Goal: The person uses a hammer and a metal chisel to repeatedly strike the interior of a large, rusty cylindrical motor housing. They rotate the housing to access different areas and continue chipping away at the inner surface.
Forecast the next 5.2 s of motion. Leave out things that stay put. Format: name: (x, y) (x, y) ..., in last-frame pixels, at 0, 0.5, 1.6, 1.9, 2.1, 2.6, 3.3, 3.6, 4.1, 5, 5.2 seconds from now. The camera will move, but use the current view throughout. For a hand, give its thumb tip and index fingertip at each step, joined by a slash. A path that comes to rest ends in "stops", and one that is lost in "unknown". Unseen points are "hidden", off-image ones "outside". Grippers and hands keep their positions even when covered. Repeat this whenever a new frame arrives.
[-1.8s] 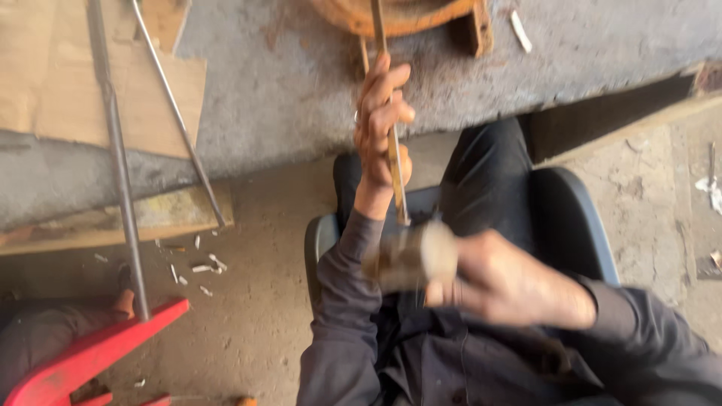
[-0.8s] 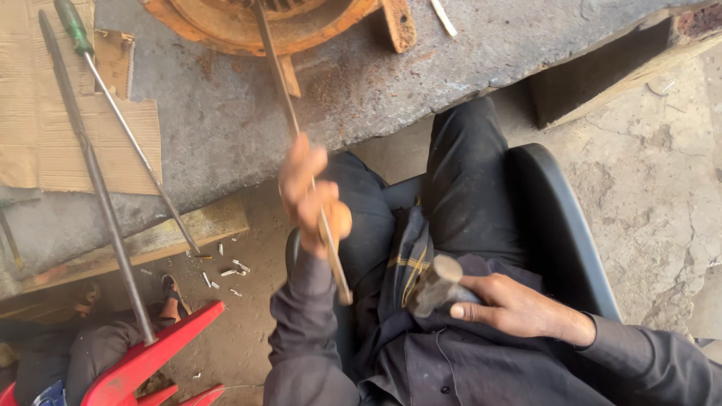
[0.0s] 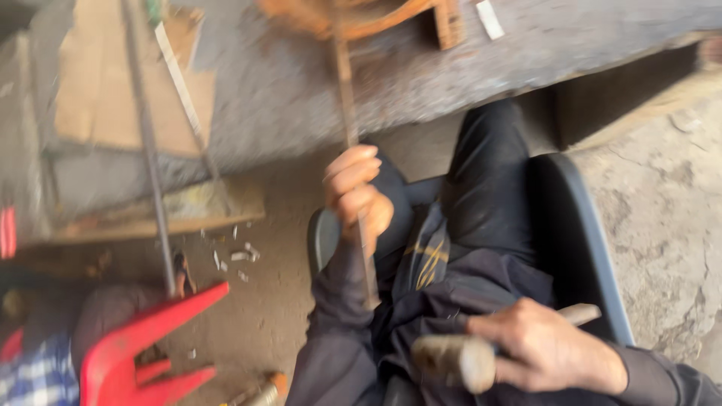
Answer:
long flat metal chisel: (352, 147) (364, 139) (360, 126) (360, 123) (356, 121) (353, 116) (347, 104) (343, 93) (346, 89) (348, 100) (349, 114)
hammer with wooden handle: (479, 352) (434, 337) (432, 303) (416, 294) (413, 259) (401, 279) (390, 226) (392, 244) (423, 273) (450, 249) (450, 249)
left hand: (373, 185)/(366, 192) (389, 196)/(384, 172) (383, 186)/(380, 157) (383, 176)/(379, 148) (378, 168)/(375, 141) (373, 160)/(368, 133) (361, 138)/(357, 120) (359, 128)/(356, 105) (359, 122)/(359, 89) (407, 171)/(393, 138) (380, 175)/(380, 165)
right hand: (483, 374)/(485, 346) (440, 345)/(438, 320) (424, 313)/(430, 287) (416, 300)/(420, 277) (407, 289)/(420, 266) (403, 294)/(412, 267) (392, 272)/(403, 248) (387, 262)/(391, 235) (418, 289)/(417, 262) (451, 260)/(449, 248) (451, 260)/(452, 251)

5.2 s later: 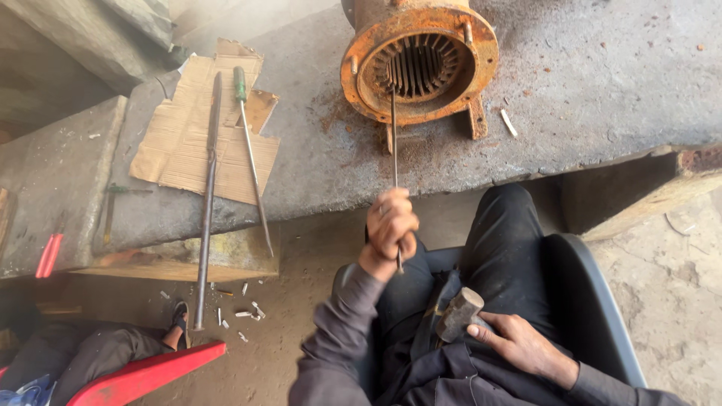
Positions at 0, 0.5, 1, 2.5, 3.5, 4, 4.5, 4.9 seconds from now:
long flat metal chisel: (396, 178) (395, 185) (415, 239) (407, 226) (404, 222) (401, 211) (399, 199) (399, 190)
hammer with wooden handle: (468, 317) (471, 316) (470, 316) (503, 365) (462, 357) (465, 389) (459, 362) (450, 341)
left hand: (418, 229)/(417, 222) (408, 238)/(414, 244) (435, 361)/(425, 330) (422, 315)/(424, 300) (407, 291)/(415, 276) (405, 272)/(412, 264) (404, 256)/(411, 248) (400, 243)/(408, 236)
right hand: (470, 327)/(470, 321) (471, 325)/(470, 318) (474, 326)/(474, 322) (496, 390)/(497, 370) (465, 396)/(465, 375) (465, 393)/(462, 366) (446, 370)/(457, 346) (443, 354)/(447, 337)

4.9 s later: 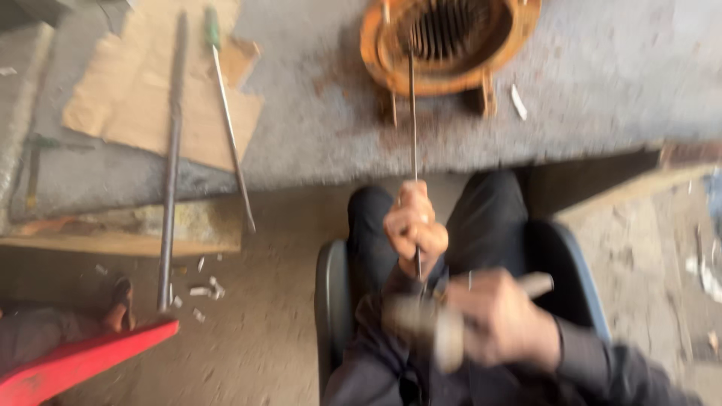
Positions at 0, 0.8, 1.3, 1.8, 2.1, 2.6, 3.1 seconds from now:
long flat metal chisel: (414, 164) (417, 151) (418, 141) (415, 131) (415, 128) (416, 119) (418, 108)
hammer with wooden handle: (449, 321) (444, 310) (455, 291) (450, 257) (446, 256) (445, 228) (444, 202)
left hand: (413, 221)/(419, 214) (418, 199)/(423, 188) (424, 180)/(427, 171) (415, 165)/(423, 164) (416, 162)/(424, 157) (418, 149)/(427, 141) (421, 142)/(428, 132)
right hand: (443, 334)/(446, 317) (442, 314)/(445, 293) (446, 294)/(444, 277) (443, 282)/(452, 266) (440, 272)/(445, 252) (433, 254)/(441, 235) (438, 233)/(441, 219)

